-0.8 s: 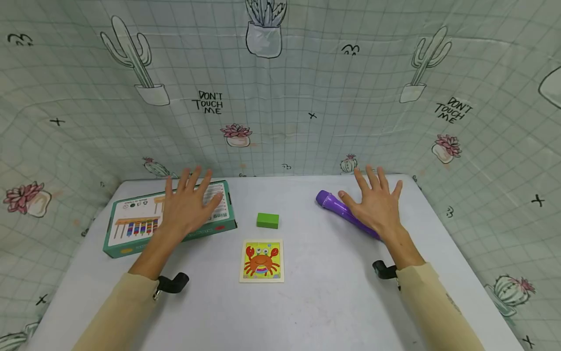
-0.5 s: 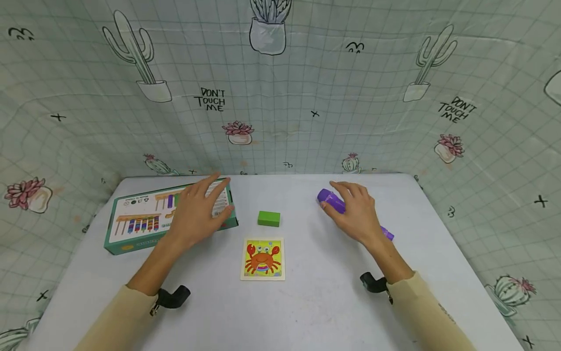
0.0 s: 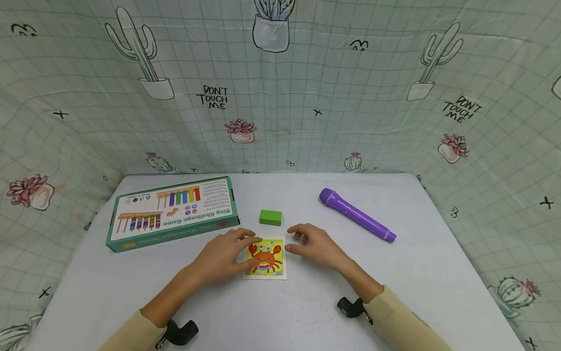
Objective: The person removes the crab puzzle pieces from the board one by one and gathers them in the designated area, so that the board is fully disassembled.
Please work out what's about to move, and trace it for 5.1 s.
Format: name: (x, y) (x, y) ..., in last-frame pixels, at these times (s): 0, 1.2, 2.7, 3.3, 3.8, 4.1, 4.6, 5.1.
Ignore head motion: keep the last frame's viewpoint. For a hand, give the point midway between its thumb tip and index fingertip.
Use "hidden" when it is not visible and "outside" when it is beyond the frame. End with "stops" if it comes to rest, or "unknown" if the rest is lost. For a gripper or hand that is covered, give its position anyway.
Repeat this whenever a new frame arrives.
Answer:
yellow puzzle piece with red claw: (277, 248) (277, 248) (277, 247) (278, 248) (300, 240) (323, 236) (336, 237) (335, 237)
left hand: (262, 250) (272, 261) stops
right hand: (288, 239) (282, 249) (282, 246) (284, 241) (305, 232) (326, 229) (338, 228) (337, 229)

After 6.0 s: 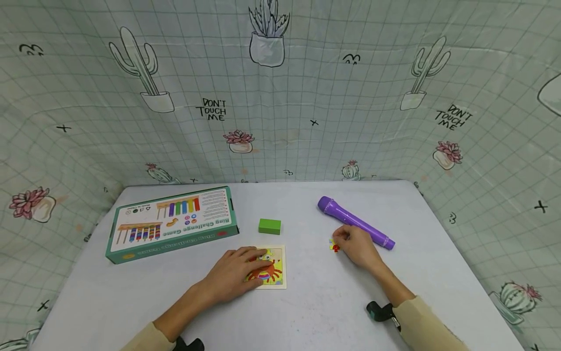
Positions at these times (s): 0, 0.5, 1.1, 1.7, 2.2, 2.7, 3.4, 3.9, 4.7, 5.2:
yellow puzzle piece with crab eyes: (267, 255) (267, 255) (267, 255) (267, 255) (265, 255) (264, 255) (277, 247) (312, 245) (318, 245) (318, 246)
right hand: (335, 237) (295, 247) (278, 254) (277, 256) (276, 254) (274, 252) (288, 245) (320, 243) (326, 244) (326, 245)

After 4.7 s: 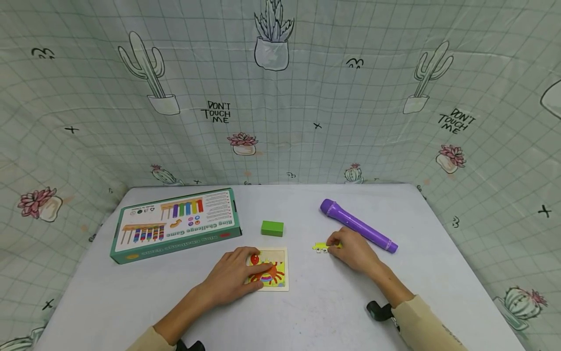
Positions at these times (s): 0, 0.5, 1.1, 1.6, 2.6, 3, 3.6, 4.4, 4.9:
yellow puzzle piece with red claw: (255, 259) (255, 259) (255, 259) (255, 259) (255, 259) (254, 258) (253, 258) (253, 257) (280, 244)
right hand: (329, 247) (329, 248) (310, 248) (276, 259) (262, 260) (262, 261) (262, 259) (262, 251) (287, 238)

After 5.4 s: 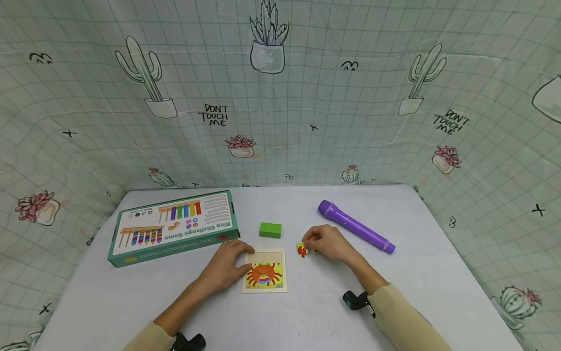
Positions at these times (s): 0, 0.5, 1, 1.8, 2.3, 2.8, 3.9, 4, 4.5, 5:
right hand: (306, 242) (308, 242) (308, 243) (308, 244) (299, 246) (282, 269) stops

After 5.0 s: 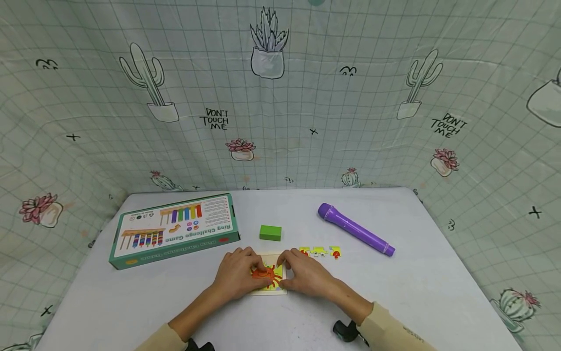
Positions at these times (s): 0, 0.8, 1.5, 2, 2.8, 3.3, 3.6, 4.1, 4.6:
puzzle piece with crab legs: (276, 272) (275, 272) (323, 269) (335, 269) stops
right hand: (281, 273) (282, 268) (328, 263) (340, 263) (340, 261) (341, 261) (342, 261) (331, 258) (293, 265)

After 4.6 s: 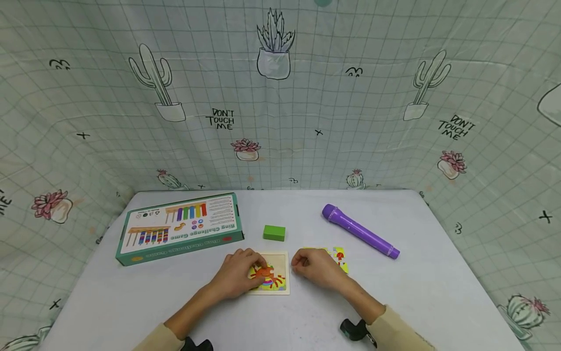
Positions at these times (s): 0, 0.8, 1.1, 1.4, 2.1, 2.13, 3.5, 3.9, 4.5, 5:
puzzle piece with orange crab body: (266, 273) (266, 273) (266, 273) (266, 273) (265, 271) (266, 272) (268, 268) (284, 265) (305, 262) (318, 273)
right hand: (296, 266) (272, 268) (272, 267) (271, 266) (271, 267) (271, 267) (272, 261) (287, 256) (307, 255) (319, 264)

